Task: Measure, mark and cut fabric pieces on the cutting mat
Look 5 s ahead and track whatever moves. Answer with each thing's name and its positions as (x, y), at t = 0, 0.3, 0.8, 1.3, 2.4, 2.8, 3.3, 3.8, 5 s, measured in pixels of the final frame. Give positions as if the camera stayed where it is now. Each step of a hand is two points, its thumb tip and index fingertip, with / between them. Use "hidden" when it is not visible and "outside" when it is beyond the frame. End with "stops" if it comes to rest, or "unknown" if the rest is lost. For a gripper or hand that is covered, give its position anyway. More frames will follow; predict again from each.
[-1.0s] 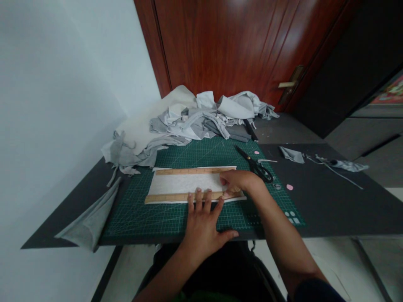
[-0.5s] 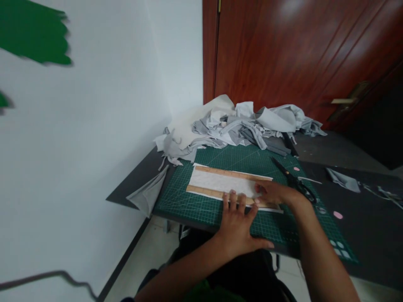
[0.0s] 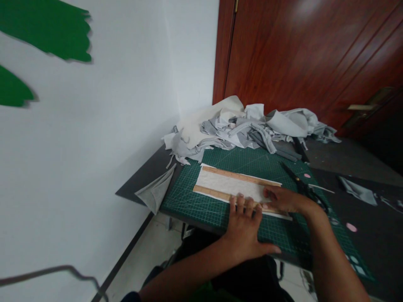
pink tailor's chalk: (351, 227) (351, 227) (324, 216) (298, 205) (292, 213) (300, 212) (295, 212) (293, 211) (290, 212)
left hand: (285, 256)/(261, 205) (280, 248)/(260, 205) (278, 247)/(267, 209) unknown
right hand: (262, 205)/(265, 199) (289, 183)/(288, 182) (348, 221)/(336, 217) (300, 205)/(296, 202) (294, 214)/(287, 208) (301, 211)/(299, 212) (295, 211)/(292, 207) (296, 213)/(293, 212) (296, 216)/(285, 213)

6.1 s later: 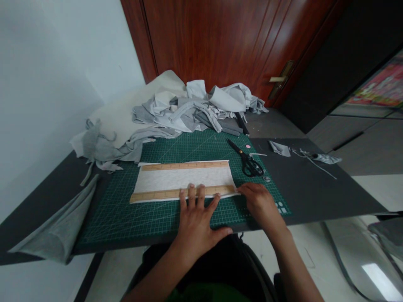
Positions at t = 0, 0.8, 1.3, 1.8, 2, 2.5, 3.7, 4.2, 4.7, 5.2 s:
pink tailor's chalk: (238, 190) (240, 189) (239, 190) (239, 190) (238, 190) hidden (242, 189) (242, 204) (243, 207) (240, 188)
right hand: (249, 195)/(234, 192) (246, 189)/(238, 189) (245, 195)/(239, 198) (246, 191)/(236, 190) (246, 192)/(234, 191) (249, 194)/(235, 192) (249, 190)/(241, 189) (246, 201)/(241, 205) (247, 205)/(242, 209) (244, 185)/(240, 184)

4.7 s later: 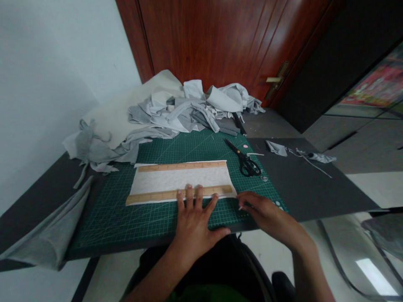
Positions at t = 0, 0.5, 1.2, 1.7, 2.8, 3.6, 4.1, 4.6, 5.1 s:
pink tailor's chalk: (241, 207) (238, 188) (237, 198) (239, 197) hidden outside (151, 209) (141, 202) (143, 203)
right hand: (244, 205)/(239, 210) (241, 185)/(238, 184) (238, 197)/(236, 201) (241, 195)/(238, 198) unknown

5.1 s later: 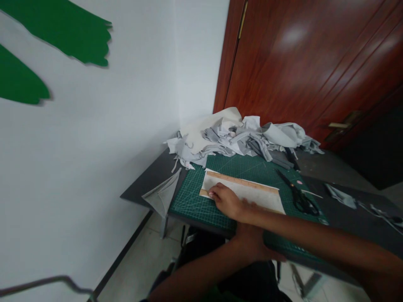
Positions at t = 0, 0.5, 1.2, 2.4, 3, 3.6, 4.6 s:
right hand: (212, 194)/(209, 198) (214, 200)/(210, 203) (216, 203)/(209, 204) (231, 207)/(227, 209) (231, 205)/(221, 204) (211, 198)/(203, 200) (207, 199)/(202, 201)

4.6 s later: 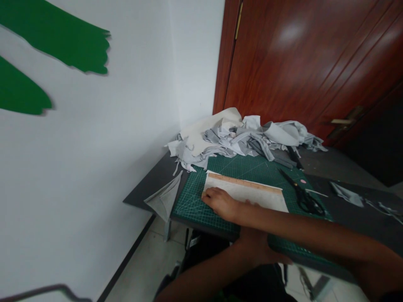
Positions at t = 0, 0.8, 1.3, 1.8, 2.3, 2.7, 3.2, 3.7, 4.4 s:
right hand: (209, 202)/(205, 203) (207, 201)/(201, 202) (222, 204)/(215, 206) (239, 206)/(233, 208) (268, 206)/(263, 206) (272, 202)/(270, 205) (271, 202)/(270, 206) (269, 204)/(268, 206) (248, 213)/(243, 214)

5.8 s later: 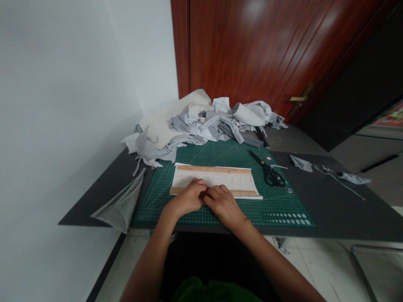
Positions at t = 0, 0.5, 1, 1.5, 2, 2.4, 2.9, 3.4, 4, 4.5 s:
left hand: (201, 197)/(205, 201) (207, 202)/(214, 193) (207, 203)/(215, 193) (213, 191)/(212, 198) (209, 191)/(214, 194) (210, 200)/(212, 197) (204, 197)/(207, 199) (209, 202)/(212, 195) stops
right hand: (205, 200)/(202, 199) (218, 202)/(217, 203) (245, 200)/(238, 203) (247, 200)/(236, 198) (227, 200)/(217, 200) (221, 198)/(210, 195) (210, 200)/(206, 199) (238, 199)/(234, 202) (265, 201)/(253, 200) (266, 200)/(254, 198)

